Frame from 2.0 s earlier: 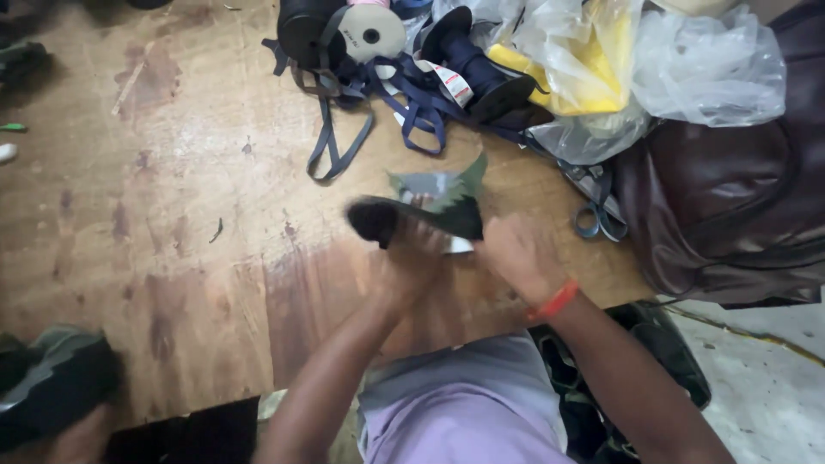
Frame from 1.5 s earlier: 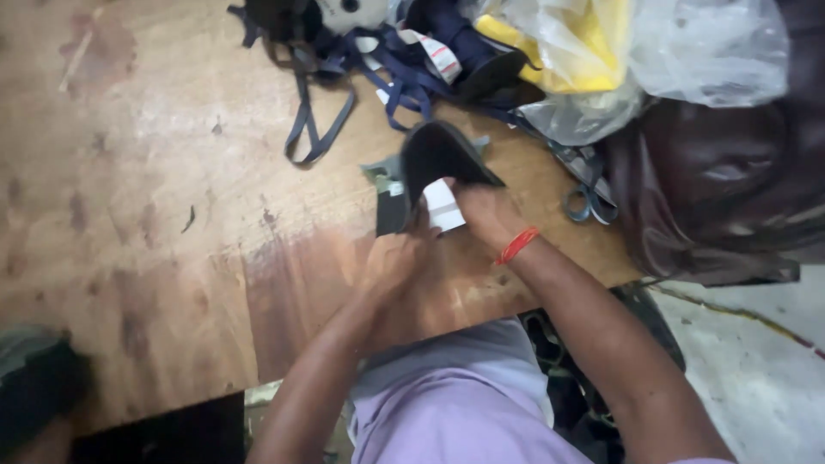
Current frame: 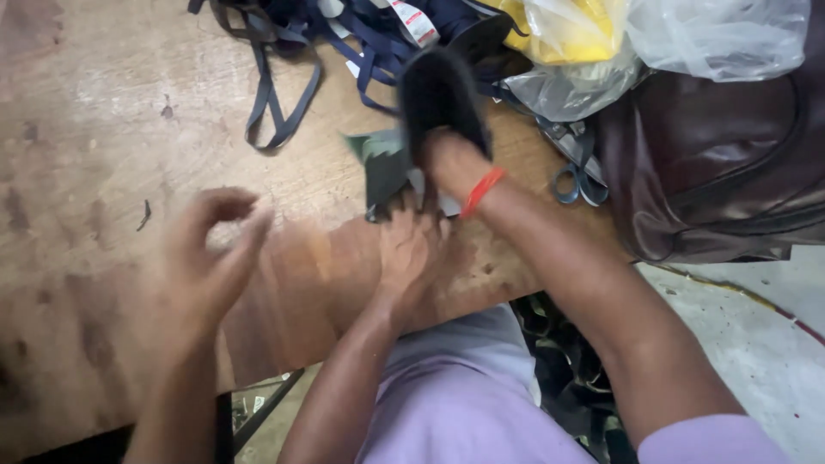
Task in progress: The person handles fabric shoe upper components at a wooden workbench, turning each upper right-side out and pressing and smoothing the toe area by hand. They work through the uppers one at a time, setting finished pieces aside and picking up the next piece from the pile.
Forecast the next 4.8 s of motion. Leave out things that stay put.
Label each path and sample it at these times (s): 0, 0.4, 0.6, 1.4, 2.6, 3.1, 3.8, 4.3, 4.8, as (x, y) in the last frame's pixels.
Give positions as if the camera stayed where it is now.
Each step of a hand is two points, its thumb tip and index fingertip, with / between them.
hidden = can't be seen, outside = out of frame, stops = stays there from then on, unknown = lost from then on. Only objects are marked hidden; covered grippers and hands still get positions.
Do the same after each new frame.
black and green shoe upper: (423, 139) (433, 141) (428, 160) (460, 195) (457, 131) (458, 180) (454, 162) (450, 180) (446, 187)
left hand: (446, 220)/(429, 176) (441, 221)/(423, 184) (445, 219)/(430, 195) (468, 249)/(460, 226) (426, 171)/(434, 162) (419, 242)/(446, 222) (452, 200)/(445, 172) (434, 218)/(450, 195) (430, 225)/(444, 198)
right hand: (427, 168)/(427, 165) (426, 169)/(434, 164) (426, 188)/(421, 195) (437, 216)/(427, 195) (464, 230)/(451, 209) (458, 217)/(458, 189) (478, 222)/(473, 205) (476, 222)/(465, 197) (472, 234)/(464, 216)

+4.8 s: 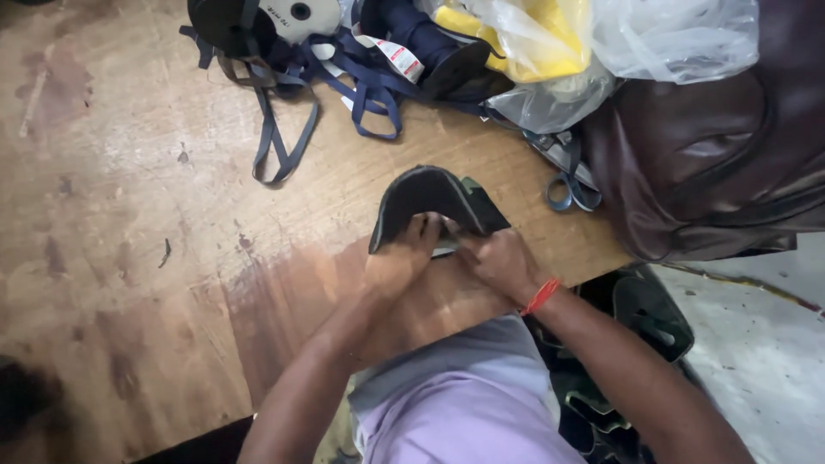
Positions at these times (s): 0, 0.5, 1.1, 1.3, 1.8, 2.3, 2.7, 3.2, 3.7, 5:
black and green shoe upper: (432, 206) (442, 215) (443, 206) (441, 200) (435, 201) (374, 217) (371, 220) (393, 219) (402, 215) (395, 211)
left hand: (420, 244)/(431, 217) (417, 277)/(433, 237) (423, 274)/(434, 240) (430, 280)/(426, 273) (424, 272)/(427, 260) (387, 236)/(391, 214) (380, 234)/(383, 231) (412, 251)/(405, 235) (418, 232)/(415, 225) (398, 223)/(406, 198)
right hand: (461, 249)/(452, 232) (476, 252)/(450, 229) (469, 239)/(457, 222) (451, 235)/(438, 216) (429, 224)/(430, 223) (417, 247)/(409, 219) (418, 246)/(412, 223) (417, 226)/(411, 207) (437, 223)/(424, 212) (430, 229)/(432, 223)

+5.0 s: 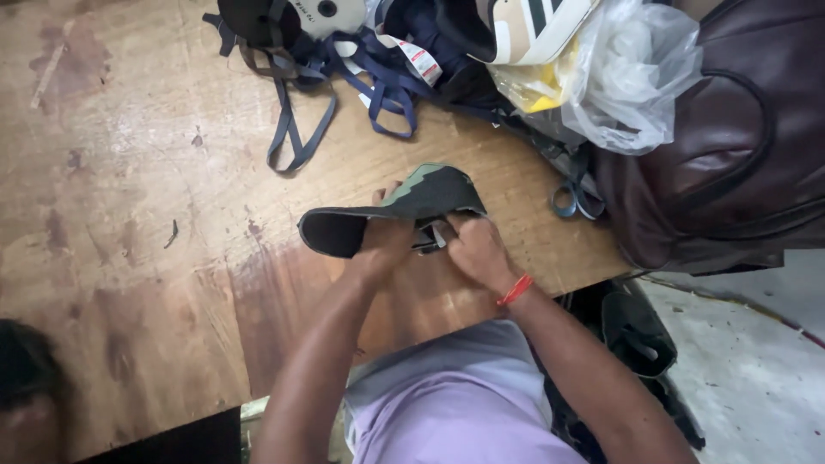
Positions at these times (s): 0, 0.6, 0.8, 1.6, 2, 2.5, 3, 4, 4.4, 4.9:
black and green shoe upper: (406, 206) (402, 202) (403, 203) (413, 214) (410, 211) (418, 206) (417, 216) (441, 217) stops
left hand: (407, 219)/(417, 194) (416, 221)/(422, 209) (416, 219)/(421, 204) (404, 233)/(410, 201) (409, 226)/(408, 196) (407, 232)/(406, 207) (416, 248)/(419, 230) (431, 261)/(411, 220) (424, 250)/(415, 226) (403, 239)/(411, 220)
right hand: (440, 227)/(442, 221) (438, 222)/(442, 215) (440, 221)/(440, 212) (441, 263)/(443, 235) (416, 278)/(424, 225) (444, 217)/(437, 201) (424, 231)/(410, 204) (432, 244)/(415, 226) (436, 233)/(431, 220) (429, 232)/(423, 208)

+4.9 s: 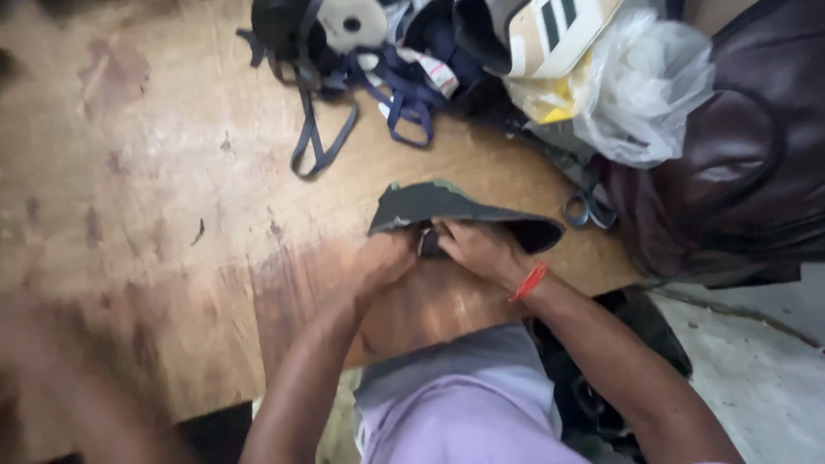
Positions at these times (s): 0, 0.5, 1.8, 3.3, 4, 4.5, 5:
black and green shoe upper: (454, 215) (446, 219) (459, 207) (465, 228) (470, 204) (475, 203) (469, 207)
left hand: (414, 239)/(422, 221) (415, 231)/(410, 183) (419, 252)/(419, 251) (424, 270)/(439, 259) (451, 263)/(442, 212) (465, 295)/(457, 242) (460, 290)/(443, 276)
right hand: (440, 231)/(434, 209) (446, 234)/(427, 205) (456, 211)/(451, 200) (469, 245)/(461, 232) (479, 249)/(472, 234) (471, 226)/(459, 211) (439, 246)/(426, 236)

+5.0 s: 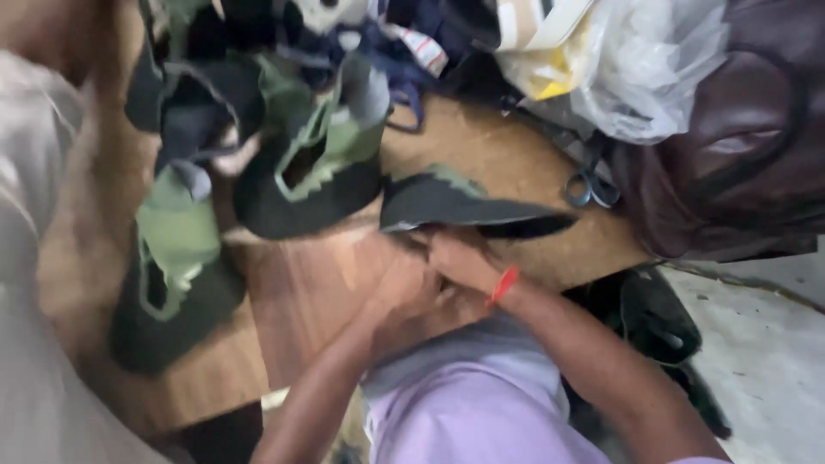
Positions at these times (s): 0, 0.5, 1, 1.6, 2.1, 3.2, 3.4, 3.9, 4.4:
black and green shoe upper: (462, 206) (496, 236) hidden hidden hidden hidden hidden hidden hidden
black and green shoe upper: (316, 157) (316, 157) (337, 168) (461, 284) (469, 285) (404, 219) (406, 222) (394, 230) (389, 220)
left hand: (458, 294)/(441, 280) (445, 236)/(447, 210) (342, 201)/(314, 177) (446, 262)/(432, 252) (373, 219)/(334, 172) (412, 216)/(402, 191) (404, 232)/(402, 223) (422, 230)/(416, 211) (409, 255)/(406, 230)
right hand: (435, 249)/(421, 239) (406, 346)/(404, 338) (436, 312)/(419, 307) (483, 269)/(474, 229) (506, 263)/(492, 229) (458, 223)/(442, 195) (464, 229)/(452, 200) (458, 253)/(428, 209) (458, 235)/(431, 195)

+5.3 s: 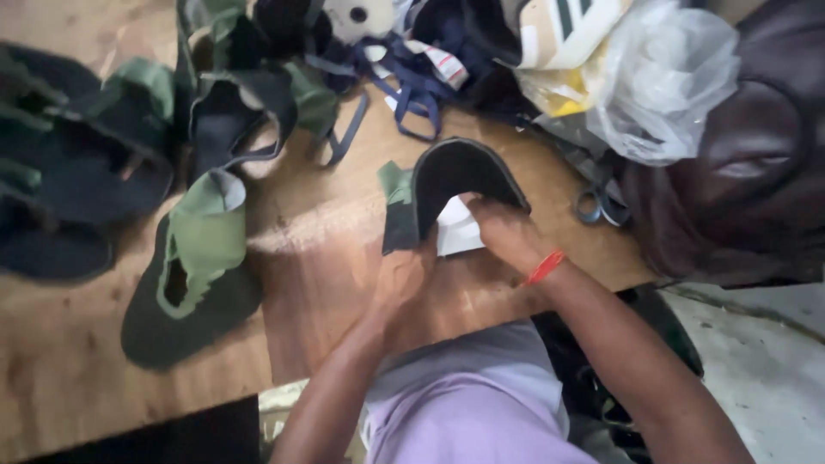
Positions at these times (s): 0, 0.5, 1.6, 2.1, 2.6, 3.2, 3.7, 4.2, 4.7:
black and green shoe upper: (449, 196) (449, 189) (448, 209) (463, 171) (465, 199) (471, 209) (476, 190) (442, 187) (440, 198)
left hand: (430, 231)/(428, 221) (428, 238)/(432, 212) (464, 244)/(457, 215) (464, 246)/(449, 212) (461, 227)/(454, 206) (439, 201)/(438, 189) (423, 196)/(424, 189) (426, 211)/(424, 193) (426, 241)/(428, 220)
right hand: (474, 212)/(460, 198) (465, 213)/(457, 199) (435, 227)/(435, 224) (460, 196)/(469, 193) (466, 201)/(455, 206) (459, 210)/(463, 184) (466, 208)/(462, 185) (475, 233)/(459, 220) (460, 225)/(448, 203)

